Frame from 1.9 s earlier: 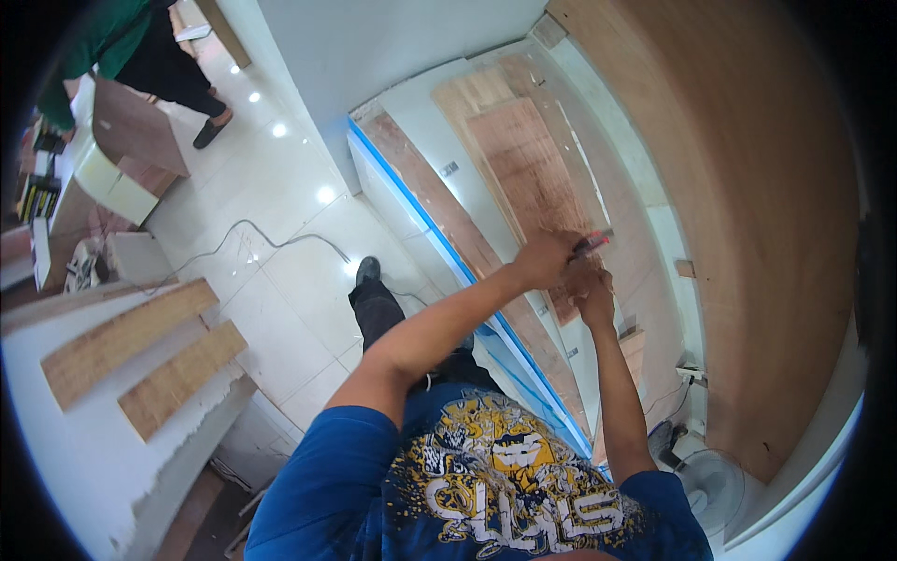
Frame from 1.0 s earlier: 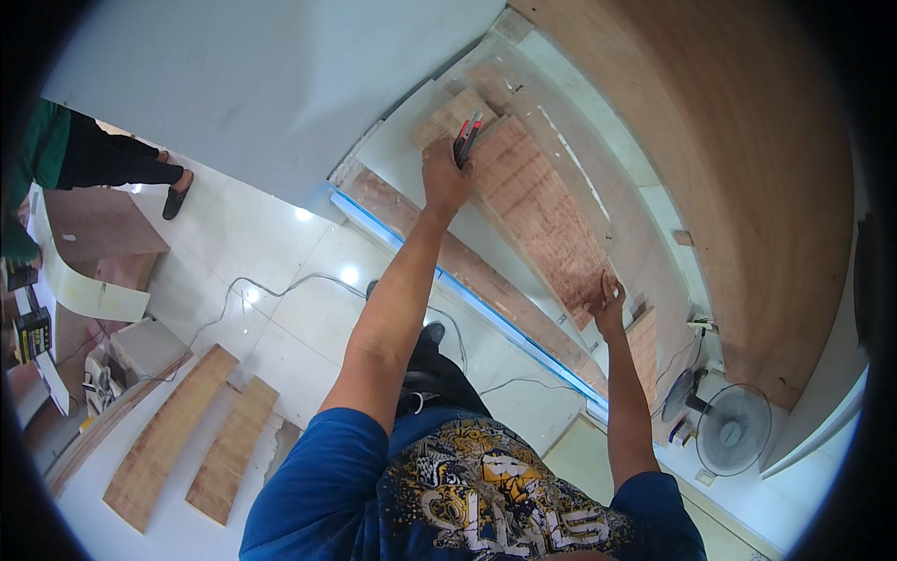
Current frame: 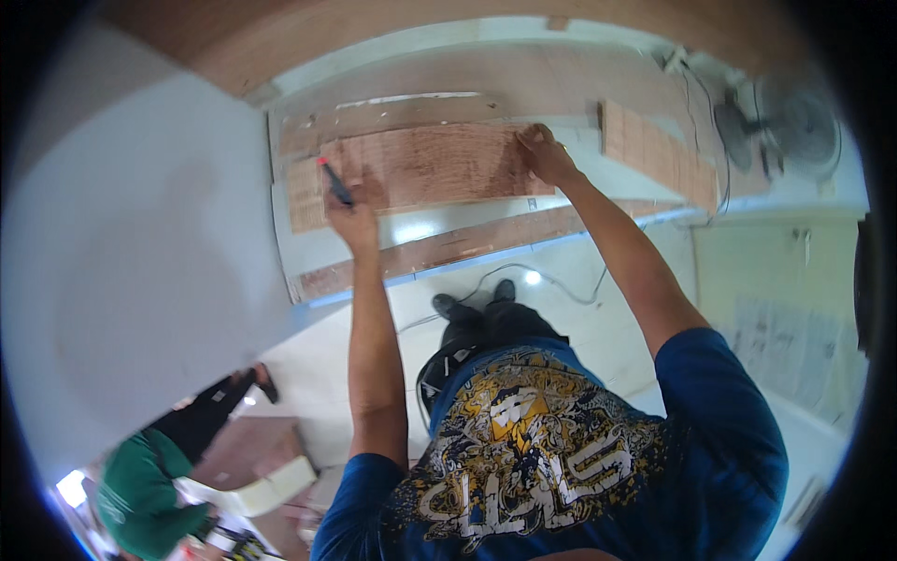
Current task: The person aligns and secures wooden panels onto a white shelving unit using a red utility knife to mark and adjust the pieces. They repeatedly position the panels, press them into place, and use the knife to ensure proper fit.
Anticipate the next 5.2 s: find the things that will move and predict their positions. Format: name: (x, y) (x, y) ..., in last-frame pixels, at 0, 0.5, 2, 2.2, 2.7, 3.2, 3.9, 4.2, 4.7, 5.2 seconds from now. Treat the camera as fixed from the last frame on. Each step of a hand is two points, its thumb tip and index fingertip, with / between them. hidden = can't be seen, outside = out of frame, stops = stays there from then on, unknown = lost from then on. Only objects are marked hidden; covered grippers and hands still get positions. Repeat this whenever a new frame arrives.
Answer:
red and black utility knife: (335, 181) (524, 130) (563, 165) (552, 159) (537, 140) (542, 142) (559, 196) (550, 140) (541, 139) (546, 183)
reddish-brown plywood panel: (435, 164) (437, 162) (465, 160) (464, 162) (457, 165) (461, 160) (455, 165) (453, 162) (452, 165) (463, 165)
left hand: (367, 185)/(362, 180) (526, 152)/(518, 122) (521, 156)/(526, 142) (523, 157)/(527, 142) (531, 160)/(529, 136) (526, 164)/(530, 139) (527, 156)/(527, 136) (529, 158)/(529, 139) (525, 165)/(531, 138) (530, 158)/(531, 139)
right hand: (533, 165)/(527, 134) (526, 175)/(550, 166) (561, 173)/(561, 172) (553, 167)/(554, 164) (535, 152)/(542, 150) (541, 156)/(544, 157) (561, 206)/(564, 207) (547, 150)/(553, 156) (538, 147)/(544, 153) (545, 196)/(550, 197)

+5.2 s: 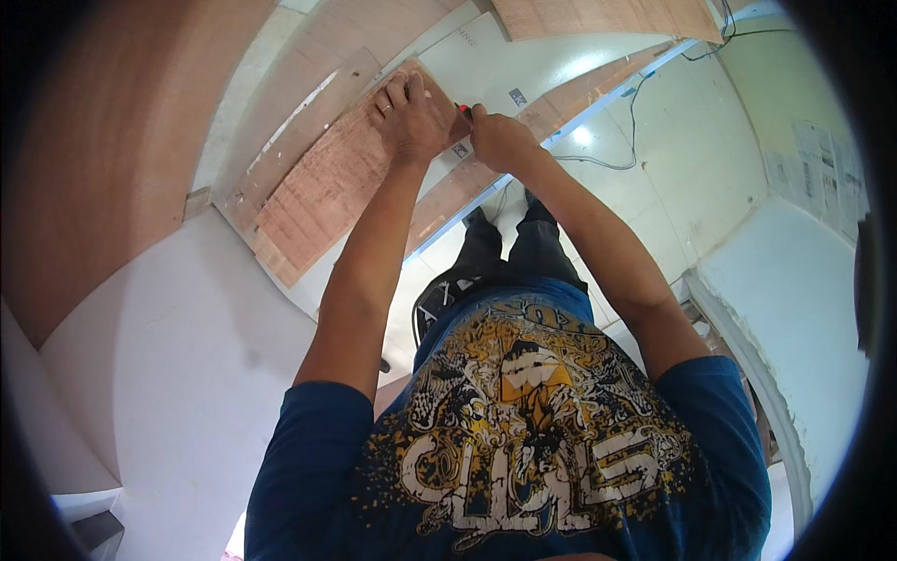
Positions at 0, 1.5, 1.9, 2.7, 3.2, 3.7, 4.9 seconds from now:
red and black utility knife: (465, 112) (484, 161) (530, 133) (415, 51) (514, 70) (556, 66) (510, 88)
reddish-brown plywood panel: (356, 168) (332, 162) (330, 160) (408, 133) stops
left hand: (429, 99)/(417, 76) (298, 150)/(290, 150) (284, 123)/(292, 128) (351, 177)/(330, 189) (303, 240)/(290, 254) (299, 250)/(299, 262) (292, 251)/(293, 268)
right hand: (471, 128)/(481, 122) (464, 168)/(473, 148) (512, 146)/(521, 138) (429, 68)/(419, 49) (524, 89)/(521, 66) (554, 89)/(552, 61) (520, 102)/(516, 72)

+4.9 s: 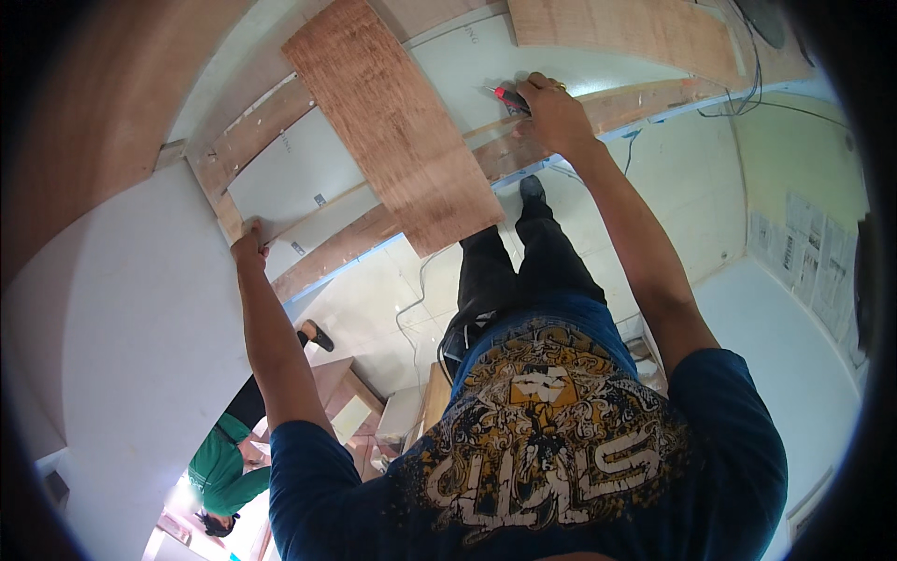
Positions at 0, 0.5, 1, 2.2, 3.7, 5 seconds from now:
red and black utility knife: (512, 101) (448, 44) (458, 56) (467, 136) (572, 250) (498, 221)
left hand: (256, 216)/(254, 233) (256, 217)/(257, 235) (259, 224)/(259, 237) (397, 122)/(338, 108) (400, 118)/(342, 100) (401, 105)/(357, 75)
right hand: (518, 118)/(523, 86) (452, 71)/(447, 34) (461, 85)/(448, 39) (458, 154)/(473, 142) (556, 243)/(557, 235) (477, 220)/(485, 220)

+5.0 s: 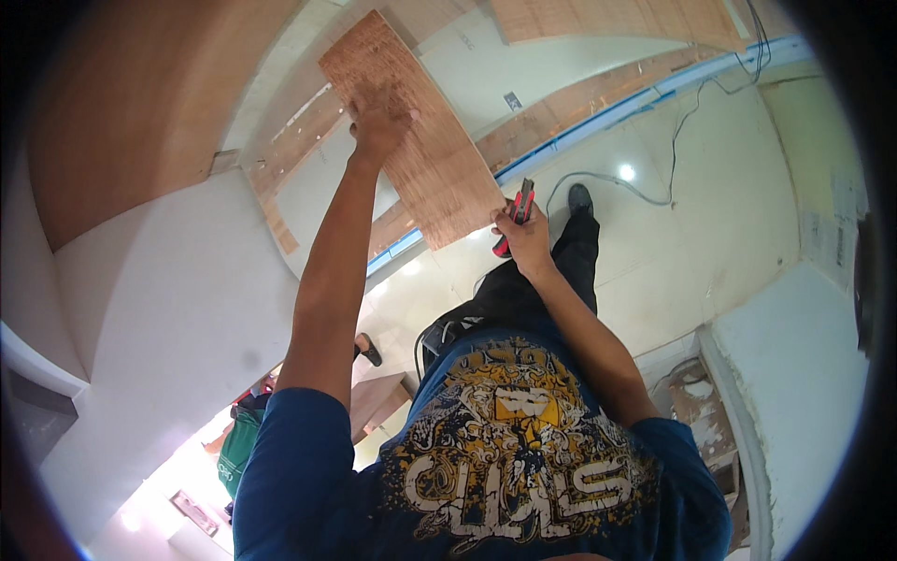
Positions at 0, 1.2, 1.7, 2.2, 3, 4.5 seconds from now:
red and black utility knife: (519, 210) (535, 170) (441, 69) (452, 79) (434, 70) (436, 70)
left hand: (420, 106)/(381, 84) (424, 91)/(405, 67) (432, 87)/(410, 61) stops
right hand: (496, 209)/(506, 210) (520, 168)/(525, 164) (436, 78)/(451, 72) (453, 86)/(464, 81) (432, 84)/(452, 79) (441, 84)/(455, 80)

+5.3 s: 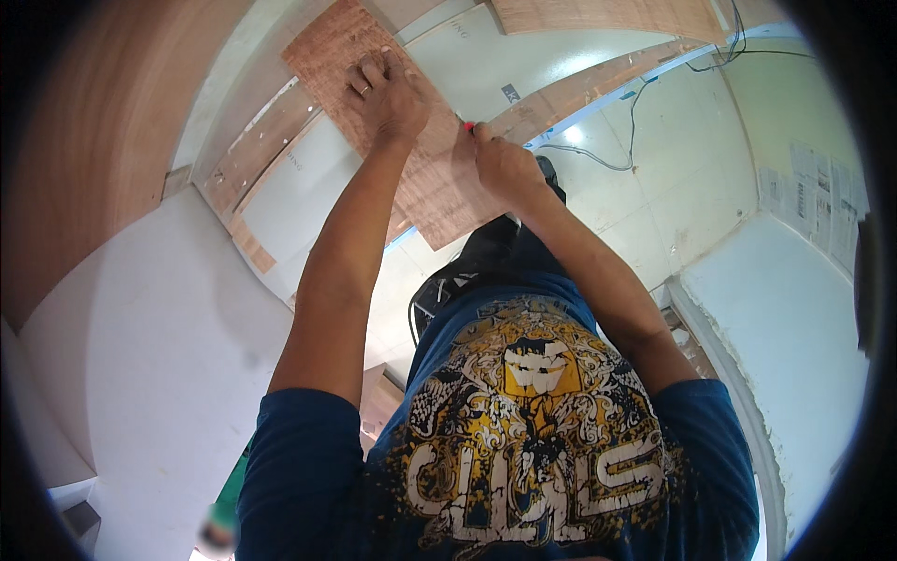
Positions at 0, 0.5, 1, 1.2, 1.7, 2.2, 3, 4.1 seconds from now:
red and black utility knife: (471, 129) (484, 101) (418, 58) (419, 62) (459, 112) (462, 78) (414, 63) (516, 105)
left hand: (410, 79)/(383, 52) (408, 76)/(382, 51) (411, 78)/(387, 51) (410, 80)/(389, 51) (409, 75)/(385, 48) (412, 78)/(385, 52) (409, 77)/(387, 52) (375, 174)/(338, 170)
right hand: (481, 150)/(485, 138) (491, 122)/(497, 106) (411, 71)/(435, 66) (415, 77)/(436, 68) (457, 135)/(470, 119) (466, 98)/(479, 88) (424, 83)/(436, 76) (494, 117)/(504, 115)

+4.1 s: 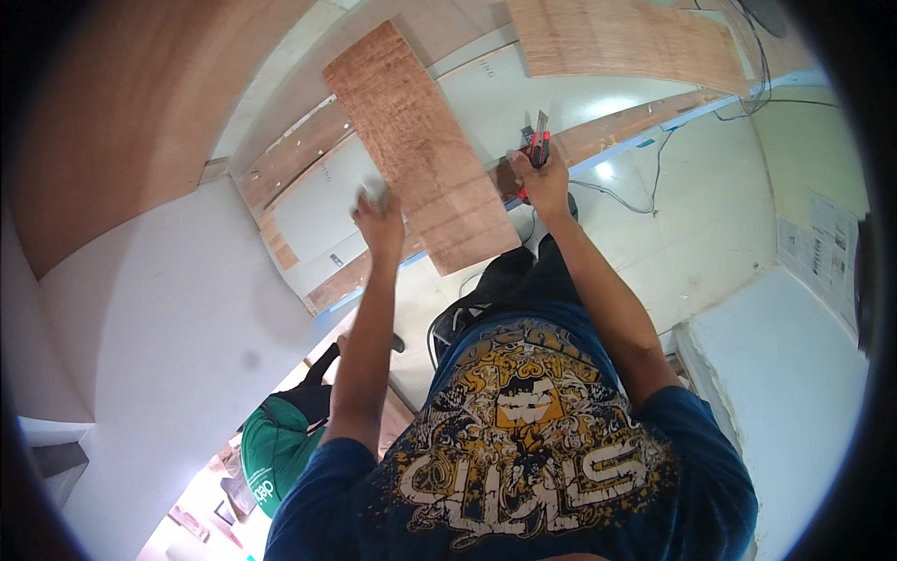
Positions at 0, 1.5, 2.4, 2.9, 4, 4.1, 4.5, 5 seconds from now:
red and black utility knife: (538, 146) (512, 149) (466, 128) (484, 154) (473, 139) (476, 145) (488, 163) (490, 153)
left hand: (400, 195)/(367, 185) (440, 131)/(420, 104) (449, 117)/(430, 92) stops
right hand: (515, 155)/(526, 153) (506, 161)/(509, 153) (467, 143)/(478, 139) (479, 177)/(497, 170) (470, 163)/(486, 159) (473, 168)/(487, 165) (483, 182)/(499, 179) (484, 177)/(502, 173)

